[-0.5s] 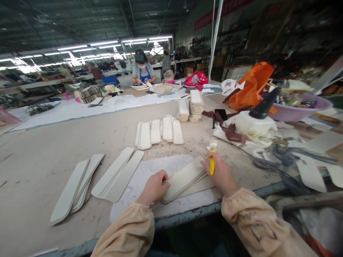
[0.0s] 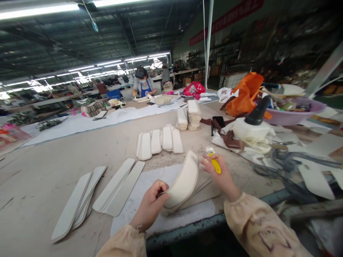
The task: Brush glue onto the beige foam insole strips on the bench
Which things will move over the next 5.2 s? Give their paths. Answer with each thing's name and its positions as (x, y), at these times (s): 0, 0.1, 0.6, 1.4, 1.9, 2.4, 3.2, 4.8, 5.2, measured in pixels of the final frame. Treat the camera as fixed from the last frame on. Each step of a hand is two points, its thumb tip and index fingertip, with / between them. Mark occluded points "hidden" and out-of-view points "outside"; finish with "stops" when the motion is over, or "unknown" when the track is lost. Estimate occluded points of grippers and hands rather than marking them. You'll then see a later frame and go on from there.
yellow glue brush: (214, 162) (211, 163) (215, 158) (214, 159) (217, 161) (219, 163) (186, 197) (228, 159) (213, 168)
white foam strip with beige backing: (184, 183) (185, 182) (197, 195) (205, 197) (204, 192) (193, 182) (192, 185) (166, 137) (166, 137)
beige insole backing strip: hidden hidden (174, 195) (174, 195) (174, 195) (174, 195) (174, 195) (174, 195) (193, 185)
left hand: (168, 194)/(164, 193) (169, 195)/(165, 194) (194, 215)/(201, 212) (211, 227)/(217, 226) (208, 227)/(209, 216) (173, 197)/(177, 195) (170, 194)/(171, 201) (165, 144)/(160, 143) (177, 214)/(174, 190)

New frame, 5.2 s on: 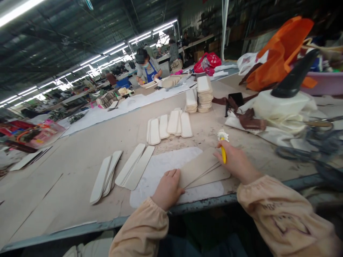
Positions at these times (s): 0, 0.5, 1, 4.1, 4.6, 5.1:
yellow glue brush: (223, 151) (226, 151) (195, 170) (320, 119) outside (236, 155)
beige insole backing strip: (198, 167) (198, 171) (192, 174) stops
left hand: (184, 192)/(181, 171) (176, 198)/(171, 168) (176, 196)/(171, 177) (173, 192)/(173, 174) stops
right hand: (217, 153)/(217, 149) (215, 149)/(217, 147) (192, 168)/(192, 172) (307, 123)/(307, 120) (341, 120)/outside (233, 151)/(236, 154)

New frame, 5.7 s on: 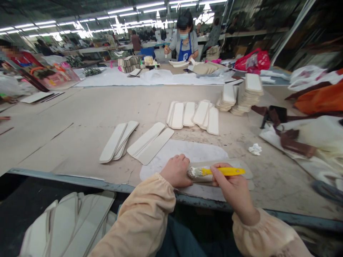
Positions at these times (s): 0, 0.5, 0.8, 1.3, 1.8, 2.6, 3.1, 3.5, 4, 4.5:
yellow glue brush: (219, 171) (240, 172) (264, 170) (241, 170) (220, 166) (276, 167) (248, 171) (324, 174) (285, 172) (287, 174)
right hand: (212, 167)/(213, 170) (234, 167)/(234, 170) (256, 165)/(256, 169) (235, 165)/(235, 168) (214, 162)/(214, 165) (268, 161)/(266, 166) (241, 166)/(240, 169) (306, 164)/(307, 168) (276, 167)/(276, 169) (276, 167)/(276, 170)

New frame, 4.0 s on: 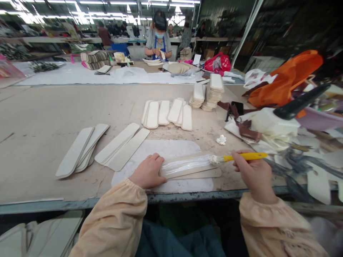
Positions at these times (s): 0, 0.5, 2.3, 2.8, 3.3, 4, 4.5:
yellow glue brush: (241, 157) (241, 158) hidden (244, 153) (250, 153) (230, 155) (226, 156)
white foam insole strip: hidden hidden hidden (219, 152) (204, 168) (192, 160) (191, 162)

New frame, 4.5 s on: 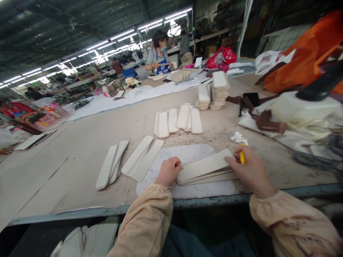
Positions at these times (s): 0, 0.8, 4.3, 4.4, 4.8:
yellow glue brush: (242, 155) (235, 159) (245, 148) (247, 150) (256, 149)
beige insole backing strip: (206, 172) (206, 172) (207, 163) (207, 165) (212, 169)
white foam insole strip: (205, 166) (202, 169) (207, 162) (206, 164) (212, 169)
right hand: (227, 158)/(234, 155) (231, 160)/(231, 157) (234, 146)/(238, 149) (231, 146)/(239, 150) (232, 141)/(248, 144)

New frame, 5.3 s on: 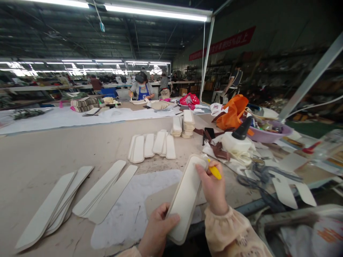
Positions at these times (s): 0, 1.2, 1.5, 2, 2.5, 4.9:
yellow glue brush: (214, 170) (219, 167) (219, 168) (220, 171) (221, 170) (217, 173)
beige insole backing strip: (186, 198) (194, 201) (194, 202) (194, 206) (194, 207) (160, 143)
white foam insole strip: (186, 198) (194, 200) (194, 201) (194, 205) (194, 206) (160, 143)
left hand: (180, 215)/(178, 212) (191, 234)/(196, 225) (190, 232)/(196, 226) (190, 228)/(195, 223) (189, 227)/(195, 226) (159, 141)/(157, 142)
right hand: (198, 165)/(209, 167) (203, 165)/(215, 166) (204, 165)/(215, 166) (205, 166)/(217, 168) (205, 166)/(217, 167) (207, 170)/(212, 171)

